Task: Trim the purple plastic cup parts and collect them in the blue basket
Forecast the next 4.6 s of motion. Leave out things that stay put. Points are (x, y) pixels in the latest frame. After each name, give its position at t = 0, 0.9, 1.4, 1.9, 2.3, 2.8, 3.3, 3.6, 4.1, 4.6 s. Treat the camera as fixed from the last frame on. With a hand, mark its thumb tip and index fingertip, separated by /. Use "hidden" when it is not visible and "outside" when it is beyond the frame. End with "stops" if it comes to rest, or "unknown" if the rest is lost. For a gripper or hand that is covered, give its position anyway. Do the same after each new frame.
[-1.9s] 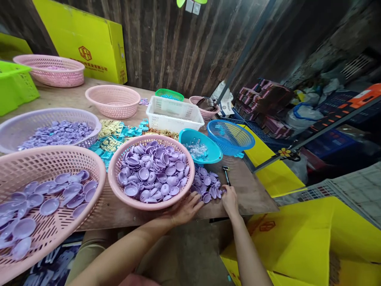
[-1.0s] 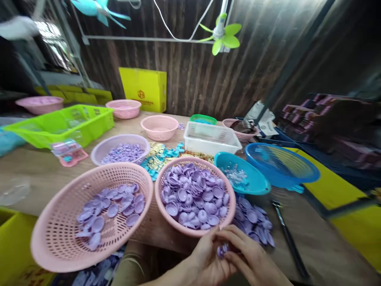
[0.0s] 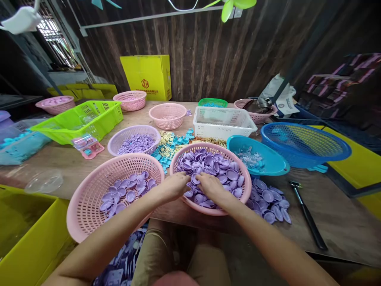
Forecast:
purple plastic cup part: hidden (183, 184) (183, 188) (199, 179) (202, 182) (201, 182) (203, 182) (200, 188) stops
left hand: (189, 188)/(192, 186) (185, 183)/(187, 175) (188, 179)/(191, 177) (202, 178)/(205, 179) (198, 176)/(204, 173) (195, 175)/(200, 174) (203, 186)/(206, 173) (201, 183)/(198, 184) (195, 187)/(200, 185) (196, 186)/(201, 183)
right hand: (200, 184)/(196, 182) (198, 173)/(195, 175) (207, 177)/(207, 179) (203, 180)/(203, 178) (202, 178)/(201, 178) (201, 185)/(201, 182) (210, 177)/(208, 175) (208, 179)/(207, 180) (200, 187)/(199, 189) (200, 187)/(200, 191)

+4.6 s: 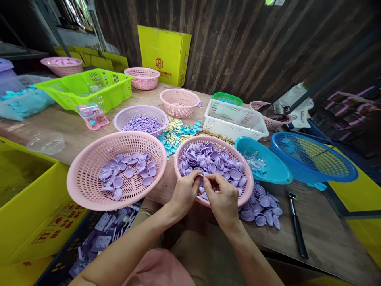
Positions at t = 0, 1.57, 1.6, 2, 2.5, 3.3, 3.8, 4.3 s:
left hand: (200, 177)/(205, 175) (190, 172)/(191, 174) (190, 172)/(191, 174) (188, 169)/(193, 171) (197, 181)/(204, 180) (200, 178)/(202, 182) (198, 178)/(201, 183) (190, 178)/(192, 181)

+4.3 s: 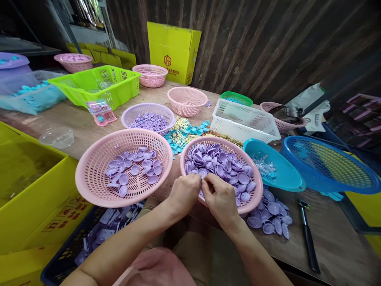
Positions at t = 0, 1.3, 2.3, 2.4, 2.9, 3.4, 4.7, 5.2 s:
purple plastic cup part: hidden hidden (287, 190) (291, 202) hidden hidden hidden hidden
left hand: (196, 179)/(197, 182) (204, 173)/(210, 173) (195, 174)/(200, 173) (192, 175)/(196, 176) (195, 173)/(195, 177) (195, 175)/(198, 178) (202, 163)/(204, 165) (194, 159)/(197, 157)
right hand: (204, 179)/(202, 186) (214, 178)/(217, 176) (286, 194)/(281, 194) (292, 203)/(287, 204) (270, 185)/(269, 181) (209, 179)/(205, 184) (202, 188)/(199, 186) (205, 171)/(204, 174)

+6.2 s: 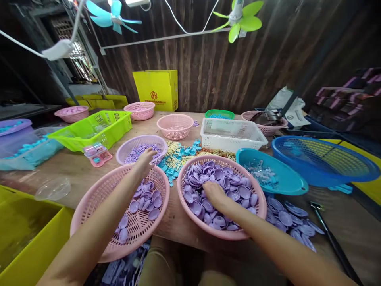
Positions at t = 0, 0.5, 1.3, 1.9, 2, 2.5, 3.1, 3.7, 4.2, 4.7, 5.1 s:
purple plastic cup part: hidden hidden (214, 211) (210, 215) (210, 216) (212, 215) (211, 211) (210, 210) (209, 210) (164, 217) (130, 223)
left hand: (159, 151)/(158, 148) (196, 201)/(197, 199) (216, 218)/(219, 211) (214, 215)/(220, 210) (215, 216)/(221, 211) (216, 217)/(220, 216) (206, 207)/(209, 208) (206, 208)/(210, 212) (205, 209)/(205, 210) (179, 202)/(181, 199) (185, 195)/(189, 191)
right hand: (208, 187)/(204, 190) (208, 185)/(205, 186) (221, 199)/(214, 199) (216, 207)/(204, 201) (217, 207)/(205, 202) (218, 209)/(214, 213) (215, 208)/(213, 213) (213, 208)/(213, 215) (211, 208)/(211, 217) (205, 204)/(201, 206) (218, 200)/(208, 197)

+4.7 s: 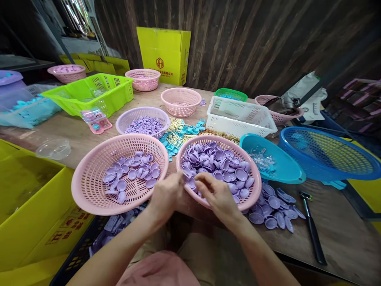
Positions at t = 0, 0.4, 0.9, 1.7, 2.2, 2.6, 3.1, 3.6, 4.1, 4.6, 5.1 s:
purple plastic cup part: (161, 188) (128, 189) stops
left hand: (177, 176)/(179, 174) (183, 170)/(188, 168) (189, 170)/(191, 172) (194, 166)/(200, 161) (186, 164)/(187, 167) (187, 165)/(187, 167) (206, 168)/(212, 165) (207, 165)/(203, 166) (198, 165)/(201, 162) (194, 174)/(200, 177) (195, 174)/(198, 175)
right hand: (203, 180)/(199, 182) (214, 180)/(205, 175) (215, 179)/(212, 170) (260, 179)/(259, 176) (285, 187)/(285, 184) (219, 176)/(216, 175) (224, 167)/(223, 170) (217, 175)/(217, 176) (228, 172)/(231, 175) (221, 168)/(220, 170) (237, 178)/(236, 173)

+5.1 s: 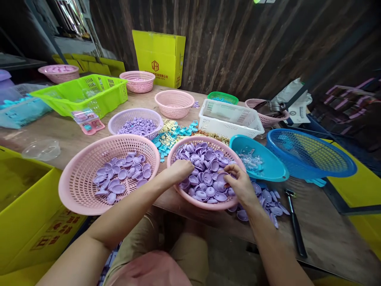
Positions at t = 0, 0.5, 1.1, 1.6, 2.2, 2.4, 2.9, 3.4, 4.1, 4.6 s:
purple plastic cup part: hidden (209, 192) (277, 202) hidden hidden hidden hidden hidden hidden hidden
purple plastic cup part: hidden hidden hidden hidden hidden hidden hidden (188, 166) (195, 179) (196, 176)
left hand: (186, 174)/(189, 175) (188, 173)/(194, 173) (268, 206)/(271, 201) (271, 217)/(274, 191) (185, 176)/(191, 177) (187, 179)/(191, 181) (187, 171)/(195, 171) (189, 171)/(194, 161) (200, 179)/(201, 179) (198, 176)/(199, 179)
right hand: (224, 176)/(224, 172) (210, 186)/(204, 176) (279, 198)/(278, 194) (277, 189)/(274, 188) (211, 178)/(207, 178) (209, 175)/(204, 176) (212, 176)/(207, 177) (209, 179)/(206, 178) (200, 173)/(201, 174) (201, 176)/(197, 174)

